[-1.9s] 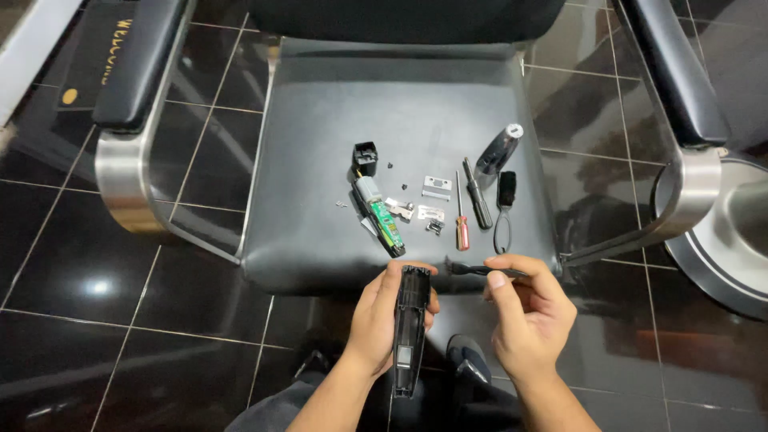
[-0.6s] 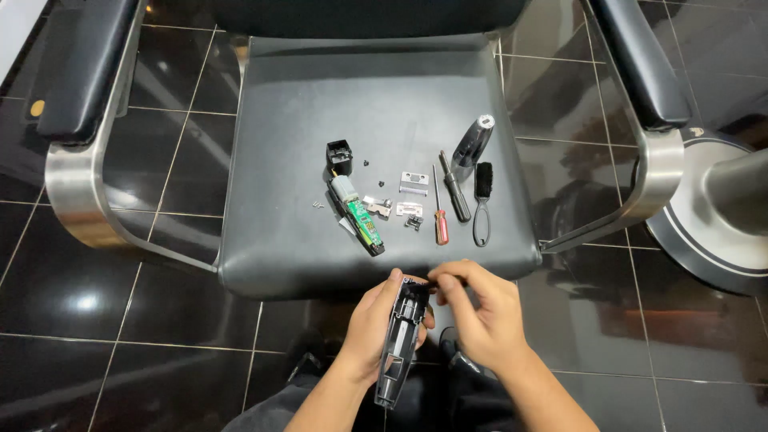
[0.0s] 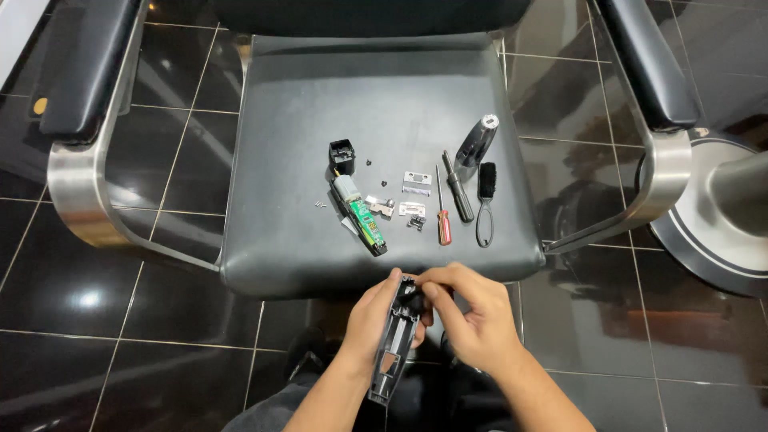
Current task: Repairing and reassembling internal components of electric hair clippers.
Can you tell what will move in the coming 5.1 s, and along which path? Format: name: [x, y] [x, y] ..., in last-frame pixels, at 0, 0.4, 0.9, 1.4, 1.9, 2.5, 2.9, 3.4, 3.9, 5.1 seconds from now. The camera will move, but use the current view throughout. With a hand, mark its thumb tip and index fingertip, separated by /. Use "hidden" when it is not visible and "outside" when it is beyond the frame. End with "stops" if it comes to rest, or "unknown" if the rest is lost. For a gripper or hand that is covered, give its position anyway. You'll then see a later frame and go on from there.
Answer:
black clipper housing shell: [396, 340] [395, 339] [394, 338] [392, 337] [393, 337] [399, 331] stops
left hand: [393, 270]/[423, 285] [392, 271]/[422, 286] [392, 270]/[424, 284] [394, 276]/[418, 281] [391, 270]/[420, 282] [389, 265]/[417, 277] [384, 262]/[409, 273] stops

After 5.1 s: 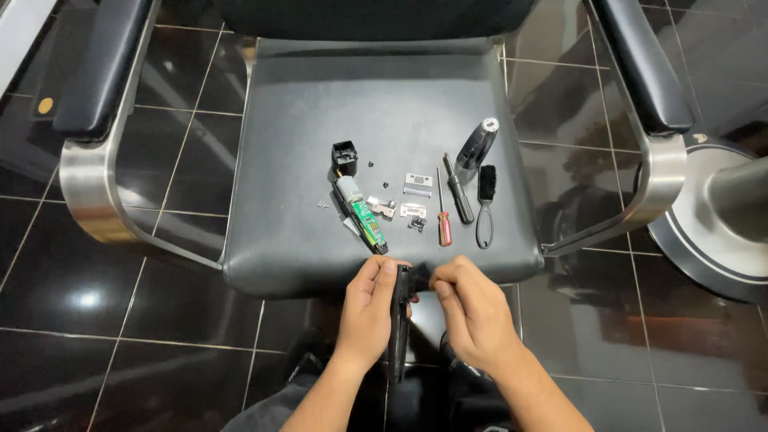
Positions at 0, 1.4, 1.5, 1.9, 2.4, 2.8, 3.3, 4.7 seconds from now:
black clipper housing shell: [400, 322] [400, 321] [401, 321] [403, 321] [405, 314] [405, 307] [401, 310] [387, 305]
small black cleaning brush: [427, 286] [425, 290] [432, 290] [428, 291] [423, 296] [422, 298] [419, 293] [397, 309]
left hand: [389, 263]/[409, 271] [389, 267]/[410, 269] [389, 267]/[410, 270] [388, 267]/[410, 268] [387, 266]/[418, 267] [389, 266]/[420, 269] [373, 259]/[418, 266] [357, 254]/[397, 259]
right hand: [440, 282]/[437, 282] [436, 295]/[434, 294] [447, 293]/[443, 294] [439, 297]/[437, 296] [437, 294]/[432, 294] [433, 292]/[431, 291] [435, 290]/[431, 286] [406, 313]/[403, 303]

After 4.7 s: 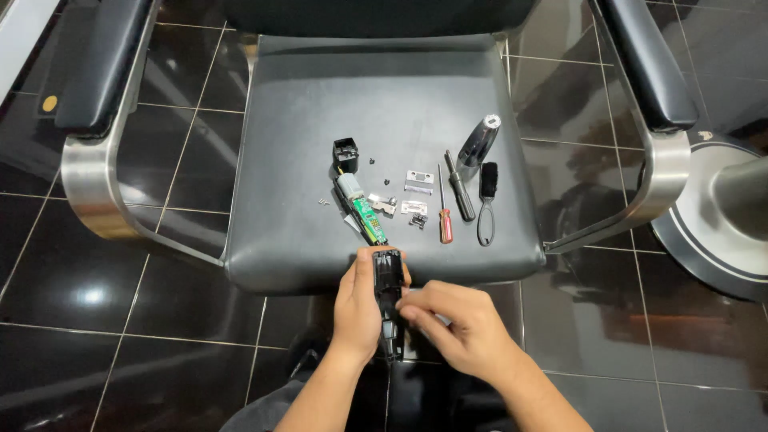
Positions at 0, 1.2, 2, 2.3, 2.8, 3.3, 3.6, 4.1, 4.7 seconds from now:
small black cleaning brush: [398, 306] [398, 310] hidden hidden [405, 327] [403, 320] [402, 315] [401, 308] [417, 296]
left hand: [359, 250]/[399, 256] [353, 249]/[397, 254] [348, 245]/[393, 251] [349, 246]/[391, 249] [340, 245]/[386, 246] [339, 245]/[380, 252] [337, 248]/[383, 251] [350, 250]/[386, 256] [376, 254]/[399, 260]
right hand: [408, 310]/[405, 300] [414, 310]/[405, 306] [403, 326]/[402, 327] [402, 329]/[401, 326] [412, 321]/[417, 326] [400, 328]/[408, 327] [408, 325]/[416, 321] [402, 311]/[411, 303] [415, 291]/[433, 289]

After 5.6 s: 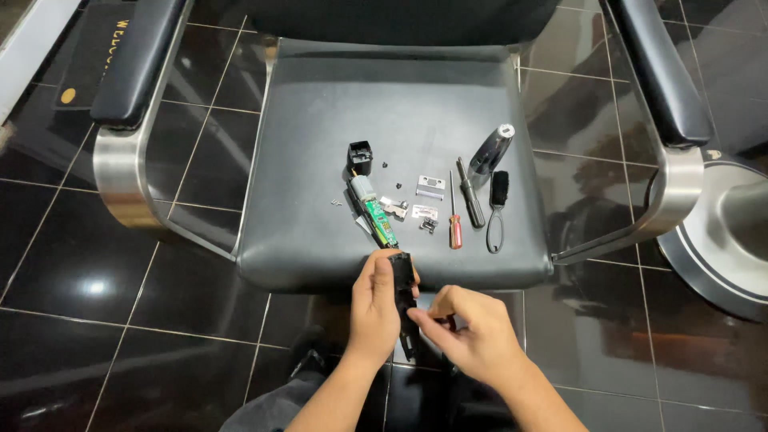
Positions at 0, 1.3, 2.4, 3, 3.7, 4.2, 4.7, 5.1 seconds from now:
black clipper housing shell: [406, 306] [401, 314] [412, 321] [412, 292] [417, 293] [419, 295] stops
small black cleaning brush: [422, 316] [417, 321] [432, 296] [478, 272] [434, 291] [457, 277] [462, 273] [465, 286]
left hand: [381, 260]/[408, 265] [373, 260]/[418, 271] [394, 263]/[437, 290] [450, 311]/[419, 274] [439, 301]/[411, 272] [438, 297]/[415, 272] [440, 304]/[427, 279] [439, 303]/[423, 279]
right hand: [416, 317]/[441, 317] [415, 323]/[443, 325] [431, 299]/[448, 301] [480, 275]/[499, 276] [439, 293]/[438, 285] [472, 271]/[468, 265] [469, 269]/[461, 269] [475, 279]/[465, 280]

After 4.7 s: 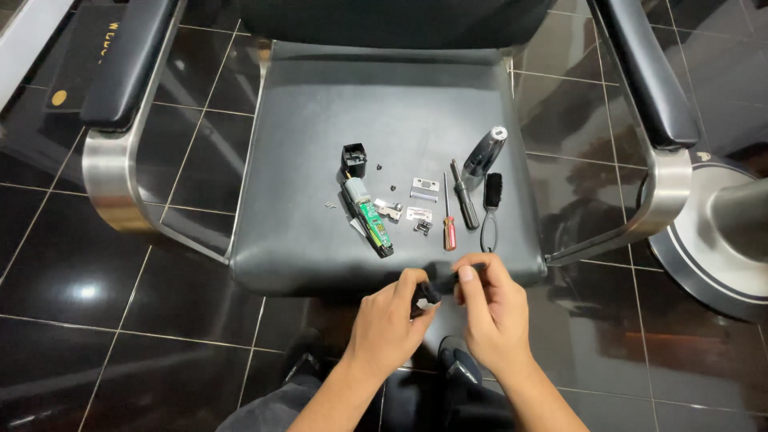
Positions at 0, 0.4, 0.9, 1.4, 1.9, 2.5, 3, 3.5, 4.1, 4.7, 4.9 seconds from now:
black clipper housing shell: [424, 299] [419, 299] [419, 300] [420, 305] [415, 303] [319, 302] [297, 301] [300, 303] [325, 288] [405, 257] [403, 250]
small black cleaning brush: [457, 275] [461, 287] [441, 292] [472, 302] [454, 303] [350, 251] [312, 232] [307, 220] [305, 227] stops
left hand: [435, 306]/[422, 281] [435, 305]/[419, 280] [435, 305]/[419, 279] [436, 310]/[425, 287] [431, 315]/[428, 282] [310, 260]/[316, 260] [280, 252]/[293, 246] [279, 253]/[291, 242] [327, 258]/[316, 259] [392, 276]/[396, 249] [358, 264]/[366, 250]
right hand: [465, 270]/[456, 271] [471, 281]/[460, 281] [451, 294]/[445, 286] [482, 291]/[473, 292] [470, 292]/[459, 292] [360, 272]/[351, 249] [324, 266]/[307, 234] [319, 272]/[306, 222] [334, 315]/[339, 270] [394, 273]/[408, 245] [382, 259]/[407, 247]

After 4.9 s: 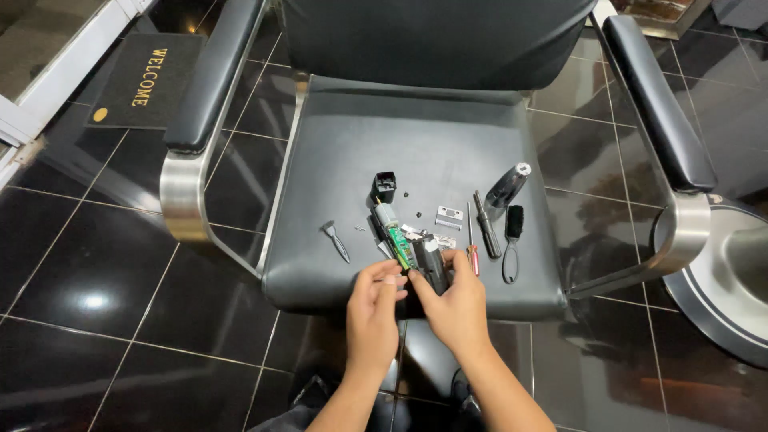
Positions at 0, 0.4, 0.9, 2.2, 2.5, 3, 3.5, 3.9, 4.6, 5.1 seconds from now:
black clipper housing shell: [432, 266] [412, 254] [423, 253] [423, 320] [416, 317] [454, 290] [428, 296] [426, 296] [418, 301] [411, 297]
clipper body with motor and green circuit board: [395, 236] [395, 236] [397, 236] [395, 278] [386, 280] [409, 302] [410, 299] [409, 301] [408, 305] [401, 300]
left hand: [390, 278]/[397, 264] [379, 273]/[382, 266] [387, 272]/[391, 253] [363, 258]/[385, 246] [358, 262]/[380, 246] [381, 272]/[403, 256] [399, 283]/[412, 262] [401, 282]/[414, 263] [390, 273]/[406, 251] [422, 291]/[403, 246]
right hand: [412, 274]/[435, 264] [392, 260]/[421, 243] [405, 259]/[425, 250] [403, 310]/[423, 291] [391, 316]/[413, 298] [439, 295]/[451, 269] [417, 308]/[439, 281] [413, 310]/[433, 275] [426, 313]/[423, 272] [422, 319]/[418, 273]

